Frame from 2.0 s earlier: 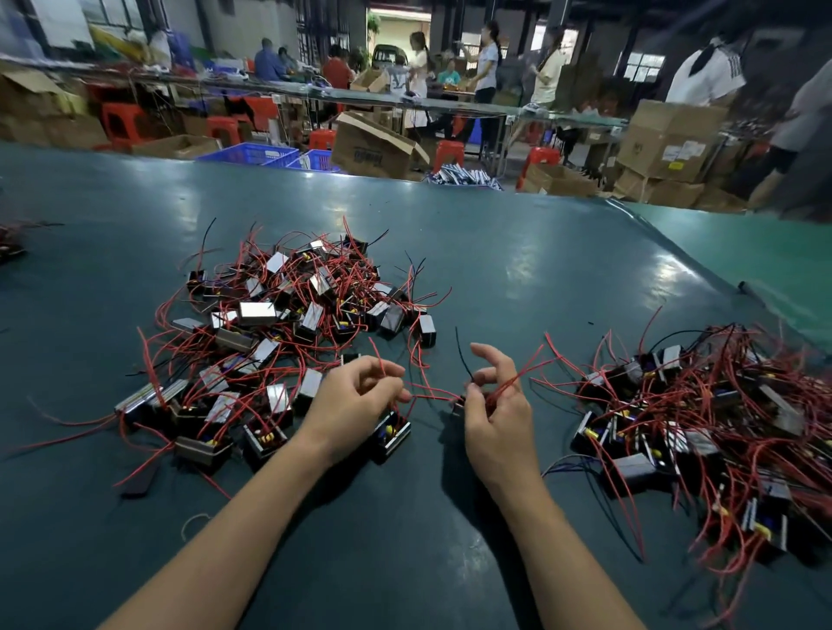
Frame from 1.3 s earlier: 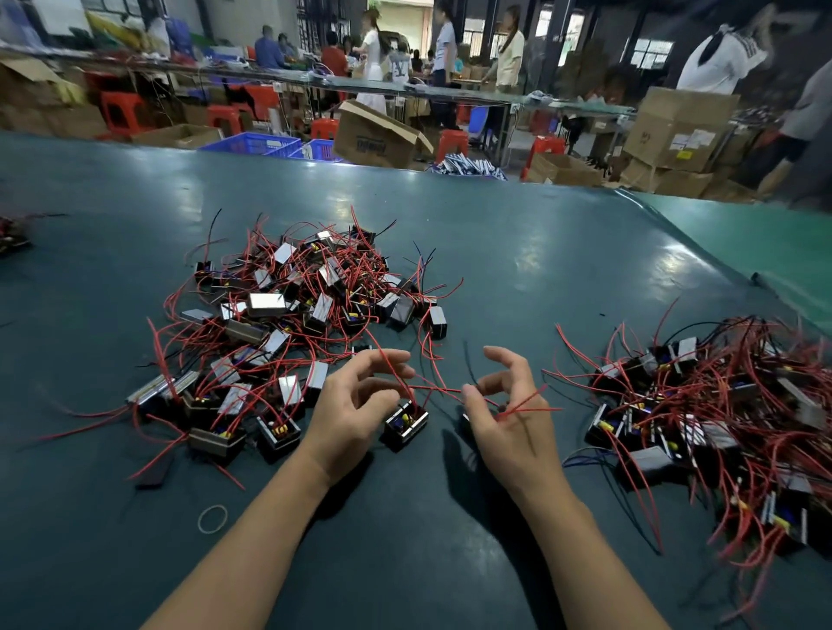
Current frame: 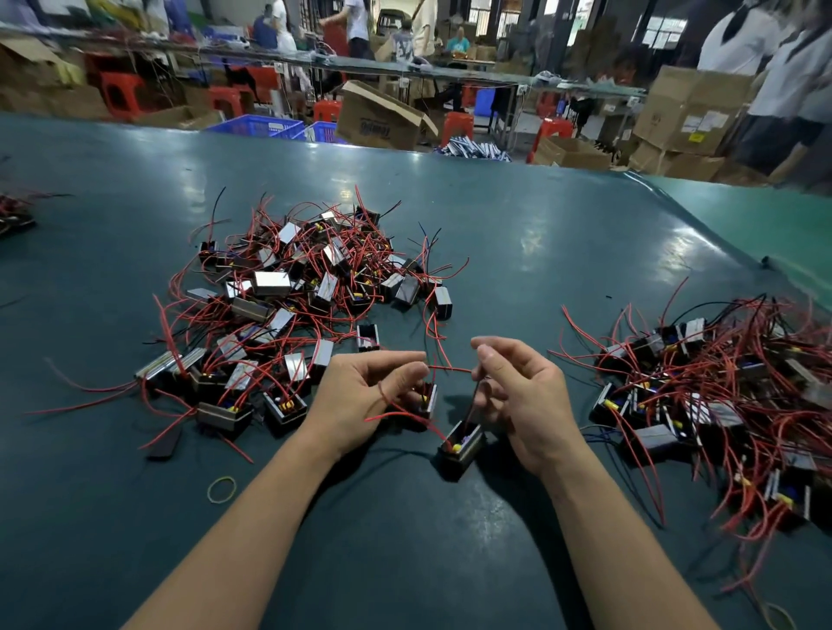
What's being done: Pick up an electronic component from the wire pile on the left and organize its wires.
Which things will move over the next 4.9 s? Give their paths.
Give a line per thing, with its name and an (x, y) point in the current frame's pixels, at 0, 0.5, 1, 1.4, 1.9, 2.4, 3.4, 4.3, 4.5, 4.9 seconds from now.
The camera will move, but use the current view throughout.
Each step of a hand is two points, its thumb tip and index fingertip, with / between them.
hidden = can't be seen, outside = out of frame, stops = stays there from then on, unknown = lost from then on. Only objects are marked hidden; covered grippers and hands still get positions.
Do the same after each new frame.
black electronic component with red and black wires: (419, 405) (418, 398) (430, 401) (427, 392) (425, 391) (396, 382) stops
black electronic component with red and black wires: (460, 447) (432, 483) (444, 475) (444, 469) (439, 465) (430, 450) (422, 448) (416, 444) stops
left hand: (423, 373)/(424, 360) (421, 365)/(407, 362) (407, 345)/(399, 358) (430, 368)/(430, 365) (418, 352)/(420, 354) (431, 367)/(431, 353) (427, 366)/(425, 362) (431, 361)/(434, 351) (434, 362)/(440, 345) (430, 361)/(435, 351)
right hand: (478, 348)/(469, 348) (418, 393)/(425, 361) (424, 390)/(425, 389) (432, 374)/(424, 369) (434, 367)/(432, 353) (448, 351)/(449, 353) (436, 368)/(447, 372) (447, 354)/(448, 351) (444, 354)/(445, 351) (443, 356)/(443, 357)

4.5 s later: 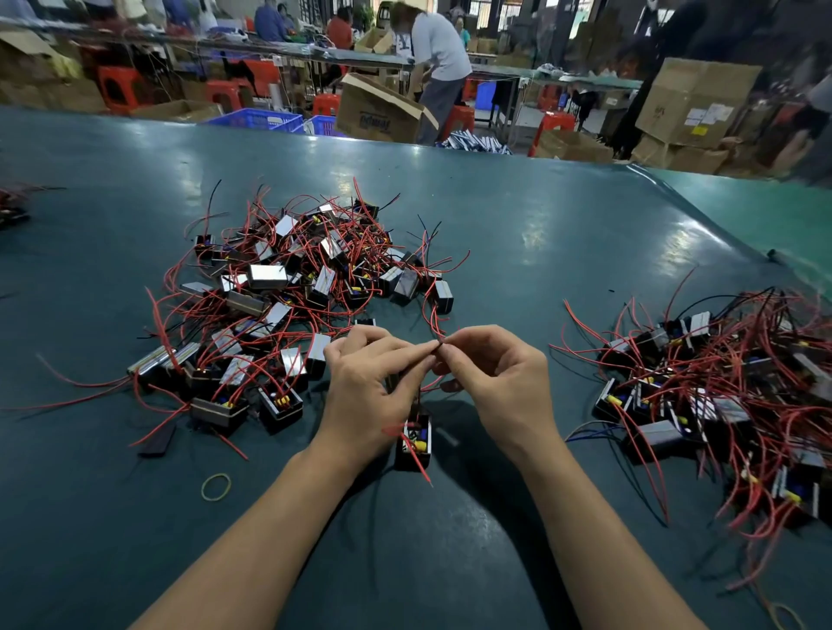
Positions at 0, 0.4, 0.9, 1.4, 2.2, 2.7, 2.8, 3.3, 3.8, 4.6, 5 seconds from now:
black electronic component with red and black wires: (415, 443) (411, 441) (398, 451) (400, 454) (396, 441) (398, 436) (396, 435) (393, 453) (393, 456) (398, 464) (395, 456)
left hand: (433, 357)/(439, 339) (429, 355)/(434, 345) (425, 364)/(428, 366) (430, 363)/(437, 358) (421, 355)/(426, 350) (423, 351)/(425, 346) (421, 350)/(423, 348) (425, 362)/(427, 360) (424, 367)/(426, 367) (443, 374)/(448, 366) (430, 364)/(430, 360)
right hand: (443, 349)/(444, 346) (442, 350)/(442, 352) (437, 357)/(434, 353) (442, 351)/(439, 347) (443, 353)/(443, 349) (444, 351)/(445, 350) (441, 354)/(442, 354) (439, 356)/(441, 355) (436, 358)/(435, 352) (466, 381)/(478, 386) (443, 359)/(455, 381)

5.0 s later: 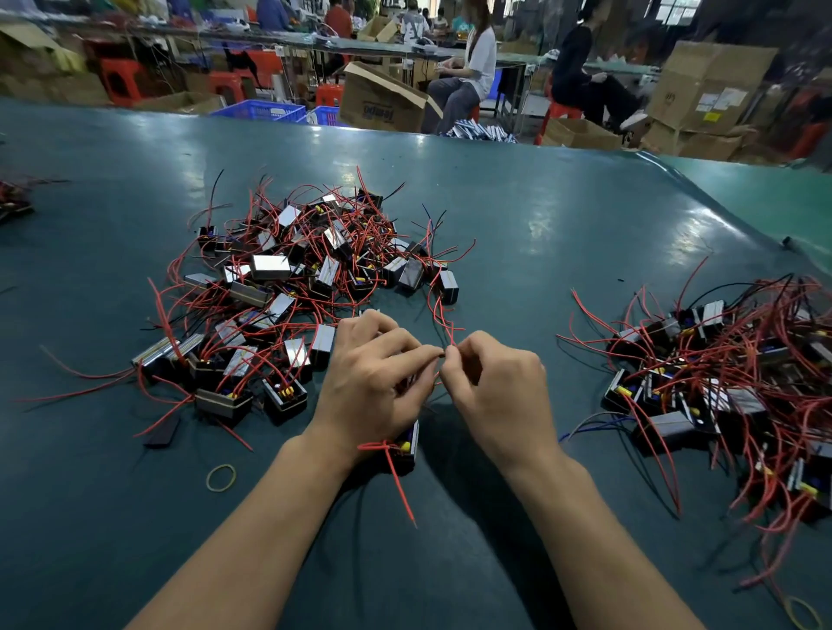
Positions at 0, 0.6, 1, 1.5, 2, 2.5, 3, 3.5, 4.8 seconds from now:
black electronic component with red and black wires: (406, 384) (393, 376) (401, 379) (392, 372) (391, 376) (400, 380) (399, 377) (407, 386) (414, 391)
black electronic component with red and black wires: (402, 447) (398, 443) (404, 443) (402, 435) (396, 441) (403, 442) (405, 422) stops
left hand: (436, 354)/(436, 351) (430, 350)/(435, 349) (432, 353)/(436, 355) (422, 349)/(424, 346) (427, 354)/(431, 352) (436, 352)/(440, 348) (386, 313)/(400, 312) (395, 329)/(386, 325) (411, 348)/(405, 334)
right hand: (450, 349)/(462, 372) (445, 346)/(444, 371) (452, 339)/(448, 376) (434, 353)/(448, 368) (445, 354)/(444, 356) (451, 342)/(469, 368) (445, 349)/(444, 399) (428, 353)/(425, 378) (451, 337)/(450, 360)

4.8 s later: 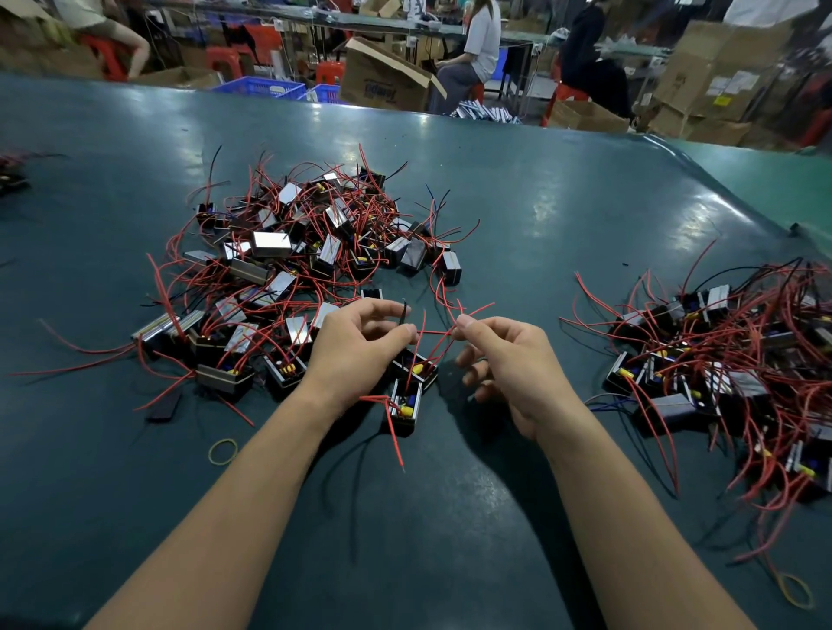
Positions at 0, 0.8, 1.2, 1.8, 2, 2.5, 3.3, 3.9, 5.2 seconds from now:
black electronic component with red and black wires: (416, 370) (415, 363) (424, 365) (429, 364) (434, 364) (432, 364) (417, 371) (422, 366) (418, 380)
black electronic component with red and black wires: (404, 405) (403, 407) (397, 416) (391, 401) (384, 409) (400, 406) (391, 409) (391, 406) (375, 424)
left hand: (413, 327)/(408, 313) (418, 323)/(411, 302) (430, 346)/(436, 320) (427, 332)/(414, 298) (441, 338)/(432, 330) (436, 337)/(438, 319) (428, 338)/(431, 328) (430, 337)/(439, 321) (433, 349)/(439, 345)
right hand: (455, 316)/(454, 339) (441, 332)/(447, 341) (434, 329)/(447, 340) (444, 324)/(446, 331) (442, 326)/(441, 331) (447, 332)/(456, 328) (445, 328)/(450, 337) (451, 325)/(454, 330) (446, 339)/(450, 339)

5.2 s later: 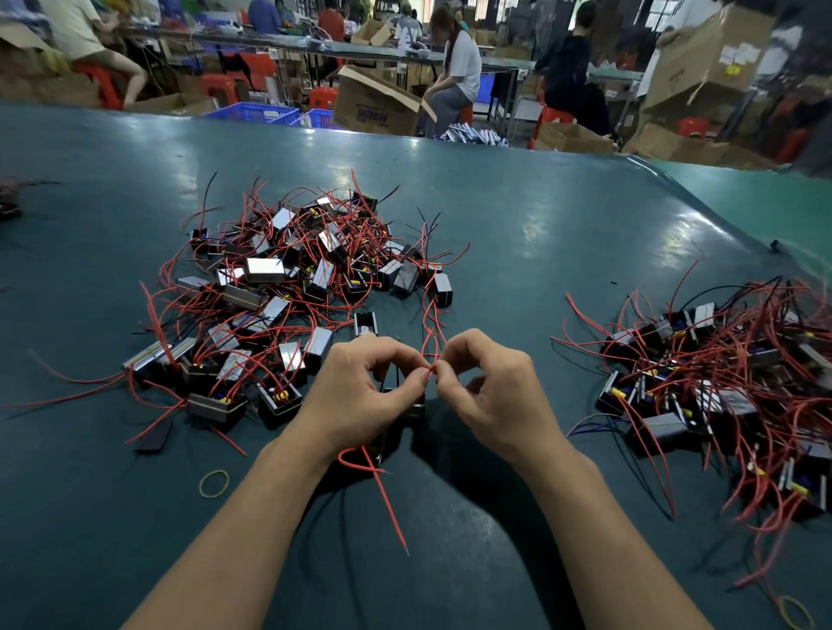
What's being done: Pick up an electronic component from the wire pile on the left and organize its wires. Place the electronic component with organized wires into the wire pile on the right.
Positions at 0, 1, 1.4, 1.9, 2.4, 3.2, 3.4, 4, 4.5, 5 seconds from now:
black electronic component with red and black wires: (411, 407) (408, 418) (407, 420) (403, 409) (410, 421) (430, 399) (438, 391) (562, 363) (580, 359) (601, 356)
black electronic component with red and black wires: (368, 452) (353, 461) (354, 461) (360, 453) (358, 458) (390, 439) (388, 443) hidden hidden (601, 405)
left hand: (426, 374)/(431, 370) (421, 379)/(428, 375) (421, 381)/(426, 381) (410, 364)/(416, 362) (424, 375)/(434, 375) (345, 296)/(353, 309) (303, 291)/(330, 305) (372, 325)/(374, 328) (353, 339)/(336, 310) (357, 333)/(335, 324)
right hand: (438, 363)/(442, 364) (433, 364)/(434, 374) (432, 364)/(441, 391) (425, 371)/(428, 361) (437, 368)/(437, 380) (481, 314)/(487, 361) (339, 424)/(348, 421) (538, 342)/(557, 321) (541, 340)/(542, 329) (458, 355)/(445, 358)

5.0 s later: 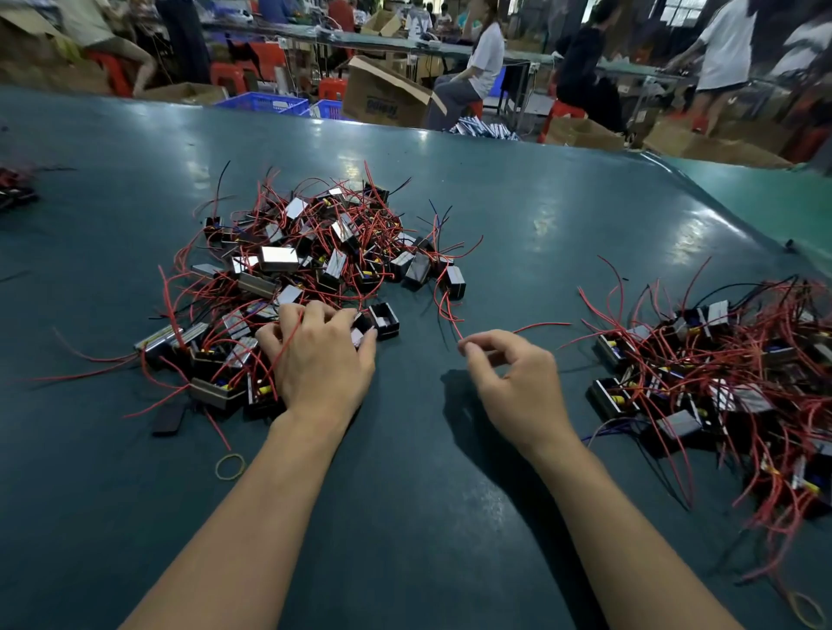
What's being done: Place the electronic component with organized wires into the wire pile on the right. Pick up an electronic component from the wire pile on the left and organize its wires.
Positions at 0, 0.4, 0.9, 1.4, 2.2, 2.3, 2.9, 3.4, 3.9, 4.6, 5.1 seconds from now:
black electronic component with long red wires: (334, 268) (339, 260) (345, 250) (473, 365) (478, 358) (475, 358) (482, 364) (441, 358) (419, 361) (424, 365) (450, 379)
black electronic component with red wires: hidden hidden hidden hidden hidden hidden (423, 388) (404, 384) stops
small glossy black casing: hidden hidden hidden (460, 320) (470, 333) (467, 334) (492, 343) (446, 332) (425, 336) (436, 339) (447, 307)
left hand: (370, 323)/(349, 314) (349, 259)/(328, 251) (344, 253)/(326, 220) (470, 355)/(483, 340) (365, 273)/(357, 261) (370, 268)/(364, 261) (420, 380)/(422, 381) (453, 386)/(431, 332) (436, 382)/(419, 319) (438, 385)/(416, 338) (451, 404)/(433, 363)
right hand: (471, 347)/(459, 350) (460, 349)/(449, 351) (460, 346)/(450, 352) (492, 299)/(436, 321) (478, 331)/(471, 318) (477, 331)/(468, 320) (486, 363)/(472, 334) (455, 340)/(453, 334) (442, 348)/(442, 341) (446, 338)/(449, 346) (464, 317)/(455, 329)

